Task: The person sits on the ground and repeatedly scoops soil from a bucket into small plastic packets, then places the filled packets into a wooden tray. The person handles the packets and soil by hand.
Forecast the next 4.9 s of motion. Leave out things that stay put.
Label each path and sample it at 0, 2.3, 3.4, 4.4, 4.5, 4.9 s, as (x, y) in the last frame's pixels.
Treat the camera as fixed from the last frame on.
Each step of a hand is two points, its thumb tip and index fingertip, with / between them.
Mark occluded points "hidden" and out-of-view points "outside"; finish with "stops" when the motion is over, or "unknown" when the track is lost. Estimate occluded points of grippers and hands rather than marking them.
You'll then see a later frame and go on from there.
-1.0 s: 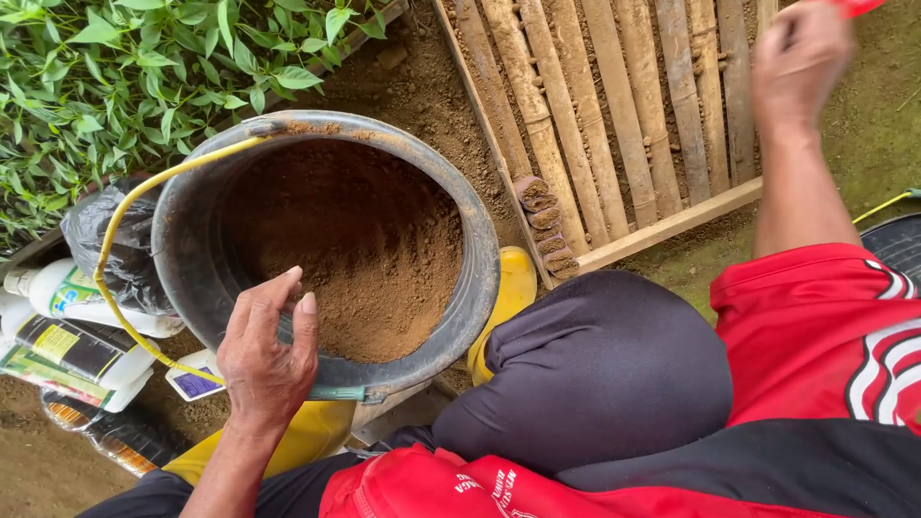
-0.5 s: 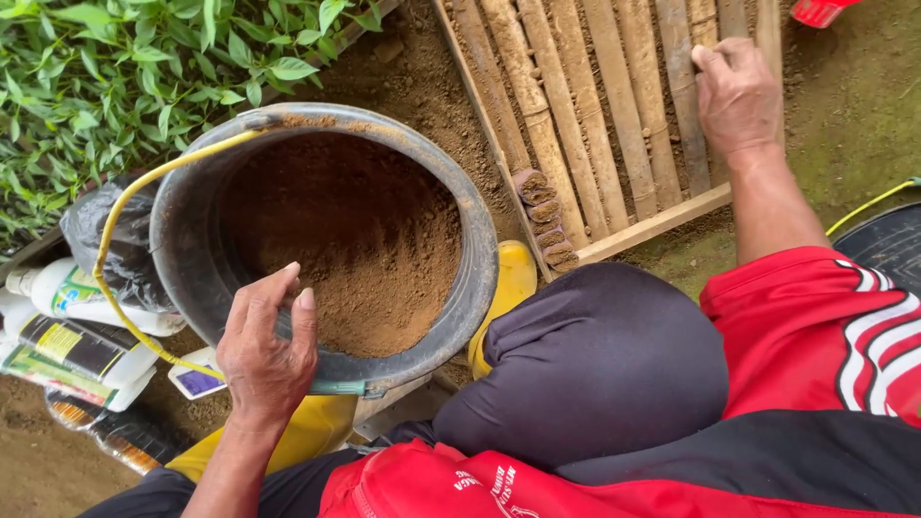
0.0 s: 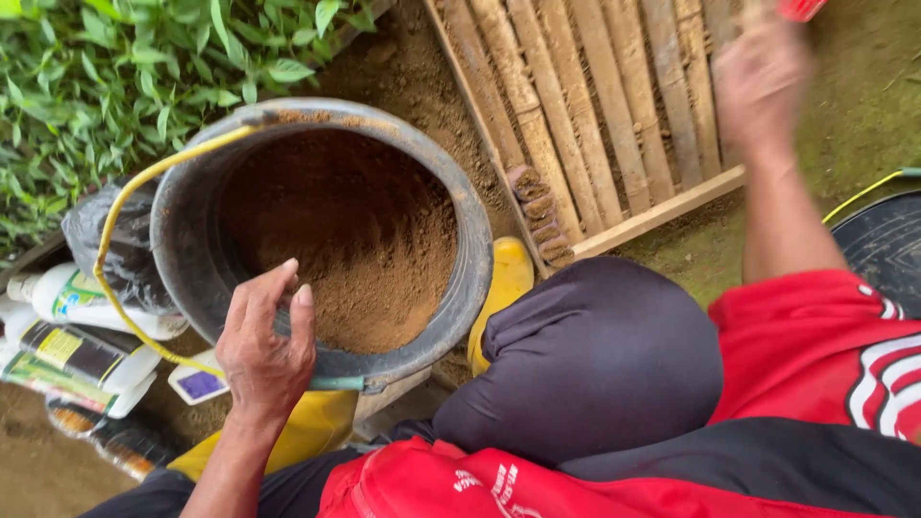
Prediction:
small clear plastic packet: hidden hidden hidden hidden (53, 266) outside
left hand: (298, 288)/(293, 266) outside (130, 219)/(118, 190) (45, 251)/(59, 254) (26, 269)/(39, 264) outside
right hand: (748, 39)/(735, 27) (476, 133)/(454, 50) (360, 312)/(327, 264) (373, 299)/(343, 254) (374, 300)/(347, 252) (266, 339)/(251, 305)

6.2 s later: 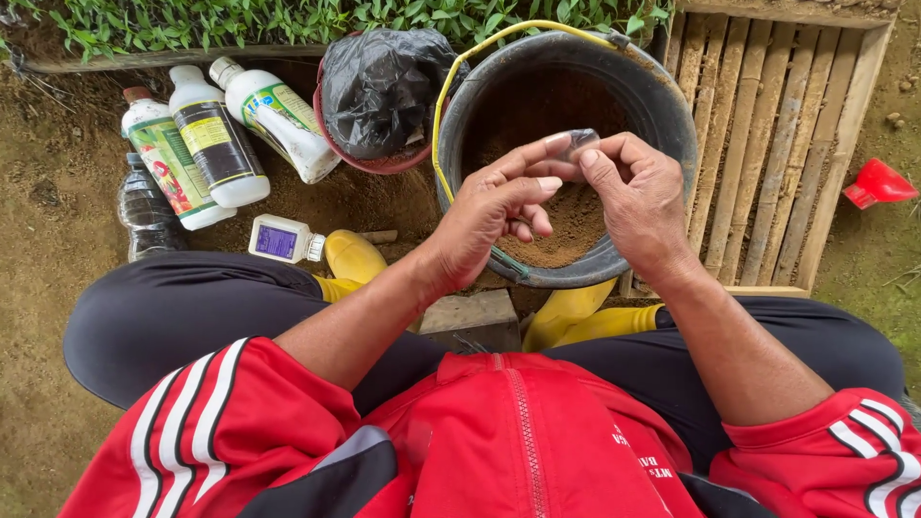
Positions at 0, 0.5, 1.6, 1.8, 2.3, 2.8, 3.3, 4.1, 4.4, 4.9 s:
small clear plastic packet: (571, 145) (520, 112) (548, 175) (547, 172) (547, 168) (542, 161) (536, 151) (532, 164) (534, 158) (566, 143)
left hand: (555, 182)/(565, 137) (521, 172)/(530, 110) (531, 198)/(544, 191) (535, 196)/(549, 194) (536, 191)/(556, 179) (533, 184)/(541, 183) (529, 187)/(542, 167) (521, 190)/(526, 180) (526, 186)/(530, 178) (539, 126)/(550, 106)
right hand: (588, 149)/(577, 156) (548, 150)/(583, 99) (631, 95)/(612, 127) (638, 87)/(603, 130) (637, 87)/(602, 146) (594, 145)/(559, 151) (585, 166)/(561, 157) (560, 166)/(542, 140) (553, 189)/(535, 127) (554, 153)/(548, 137)

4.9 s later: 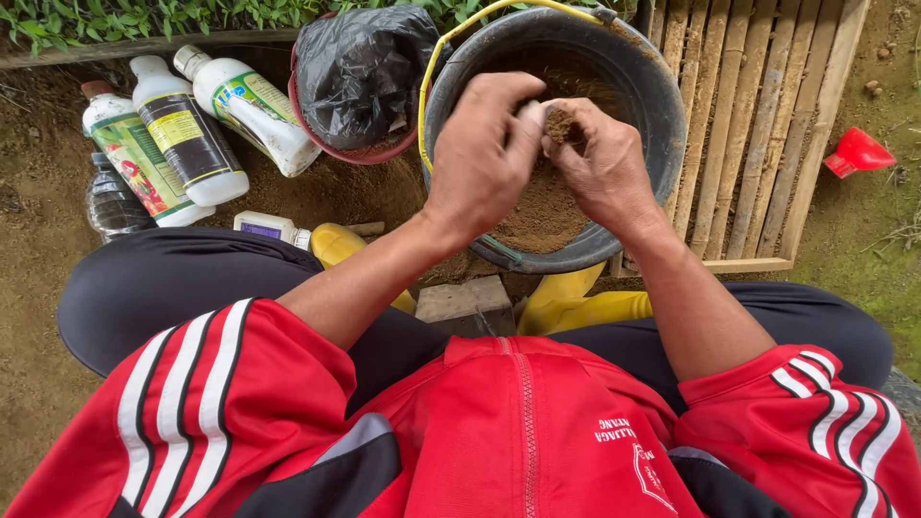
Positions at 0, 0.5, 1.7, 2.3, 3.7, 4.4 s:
small clear plastic packet: (557, 127) (537, 158) (531, 125) (559, 131) (570, 134) (554, 110)
left hand: (529, 111)/(540, 89) (525, 112)/(547, 144) (530, 92)/(550, 106) (550, 87)/(580, 128) (567, 90)/(581, 134) (549, 63)/(575, 104)
right hand: (545, 138)/(538, 122) (517, 171)/(525, 143) (583, 108)/(573, 131) outside/(690, 72) (703, 15)/(656, 89) (586, 89)/(578, 117)

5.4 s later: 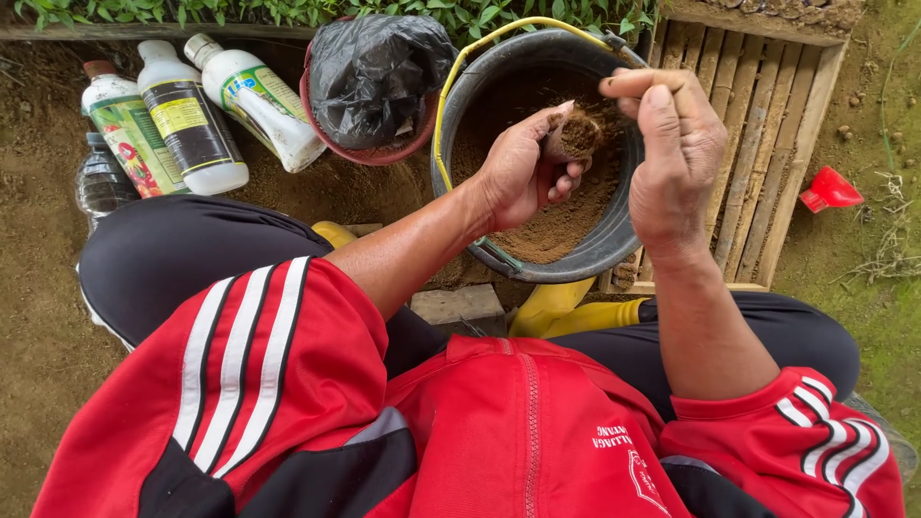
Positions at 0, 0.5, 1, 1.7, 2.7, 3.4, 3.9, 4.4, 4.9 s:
small clear plastic packet: (573, 138) (564, 116) (580, 166) (569, 181) (674, 165) (644, 190) (642, 197) stops
left hand: (572, 104)/(582, 133) (560, 80)/(579, 114) (569, 86)/(615, 191) (547, 87)/(607, 166) (578, 136)/(578, 139) (576, 198)/(579, 166) stops
right hand: (659, 91)/(619, 86) (591, 152)/(590, 107) (580, 191)/(574, 129) (575, 193)/(556, 151) (656, 176)/(665, 146) (647, 191)/(645, 195) (654, 213)/(644, 210) (657, 205)/(645, 213) (655, 202)/(652, 218)

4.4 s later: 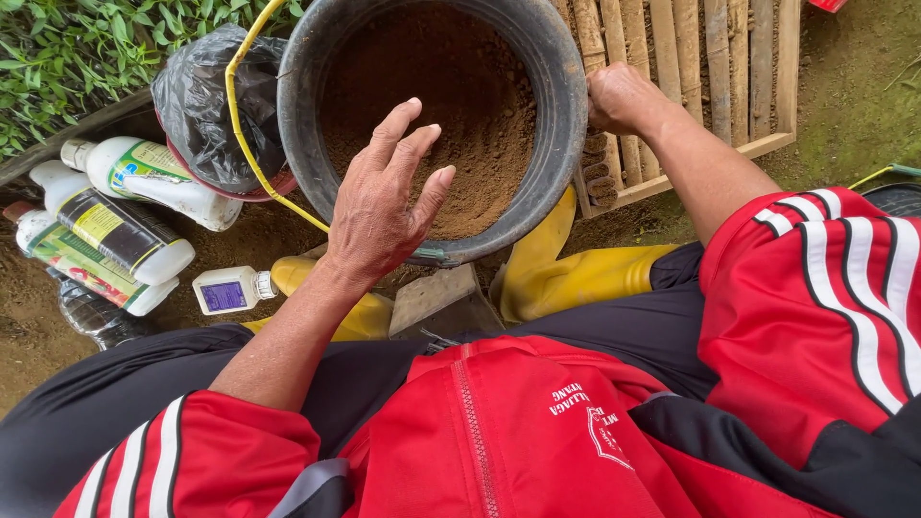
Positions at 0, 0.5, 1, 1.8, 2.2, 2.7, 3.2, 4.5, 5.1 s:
left hand: (447, 172)/(434, 133) (450, 171)/(437, 132) (451, 170)/(439, 131) (383, 179)/(417, 116) (388, 201)/(407, 165) (241, 131)/(251, 158) (256, 71)/(271, 93) (343, 111)/(344, 100) (347, 112)/(353, 107)
right hand: (615, 100)/(602, 118) (607, 100)/(608, 122) (619, 105)/(599, 121) outside/(672, 4) (485, 163)/(456, 101) (436, 146)/(426, 93) (449, 145)/(438, 95) (356, 102)/(373, 106) (363, 120)/(387, 120)

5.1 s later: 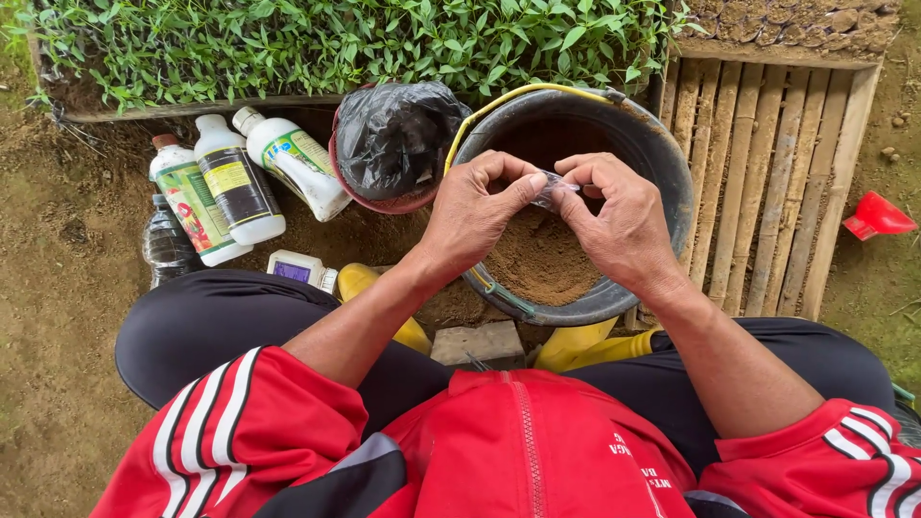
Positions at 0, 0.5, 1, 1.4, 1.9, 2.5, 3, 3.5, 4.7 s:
left hand: (545, 179)/(544, 177) (548, 174)/(550, 176) (528, 163)/(533, 169) (532, 166)/(534, 171) (543, 180)/(543, 176) (539, 175)/(548, 174) (549, 181)/(559, 181) (547, 200)/(547, 193) (537, 176)/(544, 182)
right hand: (551, 189)/(565, 195) (556, 187)/(564, 191) (553, 193)/(554, 178) (565, 178)/(567, 177) (558, 180)/(561, 188) (556, 183)/(549, 181) (556, 181)/(550, 178) (563, 185)/(554, 181) (562, 190)/(557, 189)

